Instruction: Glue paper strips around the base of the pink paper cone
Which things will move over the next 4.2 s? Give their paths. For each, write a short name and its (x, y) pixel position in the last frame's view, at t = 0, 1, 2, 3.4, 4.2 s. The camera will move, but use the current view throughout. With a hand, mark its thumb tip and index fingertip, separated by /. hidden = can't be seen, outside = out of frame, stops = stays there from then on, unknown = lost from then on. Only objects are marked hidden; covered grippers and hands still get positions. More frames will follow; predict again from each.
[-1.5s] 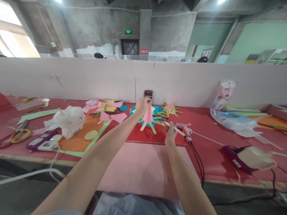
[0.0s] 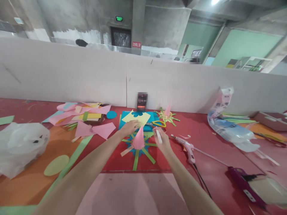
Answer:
pale pink paper strip: (159, 136) (154, 118) (148, 125) (152, 122) hidden
yellow paper sheet with scalloped cutout: (136, 118) (135, 109) (126, 119) stops
blue paper sheet: (150, 119) (150, 119) (143, 116) (144, 114) (140, 118)
left hand: (137, 127)/(141, 123) (130, 115)/(131, 114) (137, 122)/(138, 120) (139, 117)/(138, 119) (119, 116)/(119, 117)
right hand: (155, 133)/(153, 131) (150, 117)/(152, 115) (149, 124)/(146, 123) (151, 120)/(150, 118) unknown

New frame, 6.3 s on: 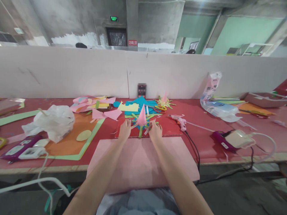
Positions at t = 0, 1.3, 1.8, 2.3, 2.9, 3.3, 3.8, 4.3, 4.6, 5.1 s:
pale pink paper strip: (148, 129) (161, 119) (170, 121) (160, 122) (161, 120) (159, 121) (159, 121) (160, 120) (166, 120) (169, 120)
right hand: (149, 127)/(149, 124) (153, 119)/(150, 125) (161, 117)/(158, 120) (150, 120)/(149, 123) (151, 120)/(151, 124) (150, 121)/(151, 124) (149, 122)/(151, 124) (151, 121)/(152, 124) (156, 118)/(156, 121) (159, 117)/(159, 120)

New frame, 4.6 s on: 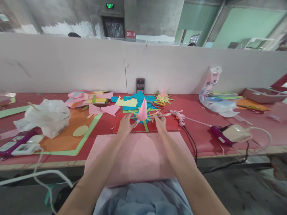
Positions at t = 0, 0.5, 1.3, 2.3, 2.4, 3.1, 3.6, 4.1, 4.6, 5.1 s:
pale pink paper strip: (165, 115) (168, 115) (161, 116) (156, 116) (156, 116) (156, 116) (155, 116) (163, 114) (159, 116) (156, 116)
left hand: (137, 121)/(134, 114) (135, 121)/(129, 114) (129, 122)/(134, 121) (134, 123)/(140, 123) (134, 123)/(140, 123) (134, 123)/(140, 123) (134, 123)/(140, 123) (136, 124)/(140, 121) stops
right hand: (154, 114)/(155, 117) (158, 113)/(158, 116) (150, 114)/(151, 117) (146, 117)/(149, 121) (146, 118)/(149, 121) (146, 118)/(149, 121) (146, 118)/(148, 122) (151, 114)/(154, 118) (146, 117)/(149, 121) (146, 118)/(150, 121)

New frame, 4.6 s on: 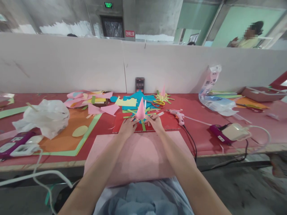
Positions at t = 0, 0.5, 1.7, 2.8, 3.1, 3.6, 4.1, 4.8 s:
pale pink paper strip: (158, 115) (155, 116) (158, 114) (149, 123) (155, 119) (156, 117) (155, 117) (167, 116)
left hand: (136, 124)/(139, 121) (136, 124)/(139, 120) (132, 118)/(134, 114) (139, 124)/(142, 120) (139, 125)/(143, 123) (138, 125)/(142, 125) (138, 125)/(142, 124) (142, 108)/(139, 101)
right hand: (146, 116)/(149, 121) (145, 118)/(150, 121) (148, 116)/(152, 119) (147, 118)/(146, 120) (151, 114)/(148, 116) (145, 117)/(149, 122) (145, 118)/(149, 123) (157, 113)/(157, 118)

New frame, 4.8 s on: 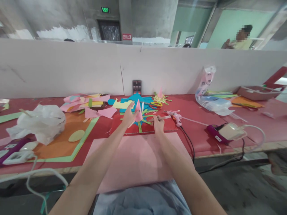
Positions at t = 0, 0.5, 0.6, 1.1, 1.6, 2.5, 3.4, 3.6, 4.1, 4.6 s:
pink paper cone on blue base with green strips: (138, 113) (138, 107) (138, 110) (136, 112) stops
pale pink paper strip: (165, 118) (170, 120) (169, 120) (159, 118) (161, 118) (159, 118) (156, 121) stops
left hand: (139, 111)/(136, 103) (140, 105)/(139, 98) (140, 107)/(138, 100) (137, 120)/(138, 120) (141, 126)/(141, 127) stops
right hand: (154, 115)/(155, 120) (162, 113)/(161, 117) (162, 113)/(161, 117) (149, 114)/(147, 121) (149, 118)/(148, 124) (147, 119)/(150, 124) (144, 122)/(148, 126) stops

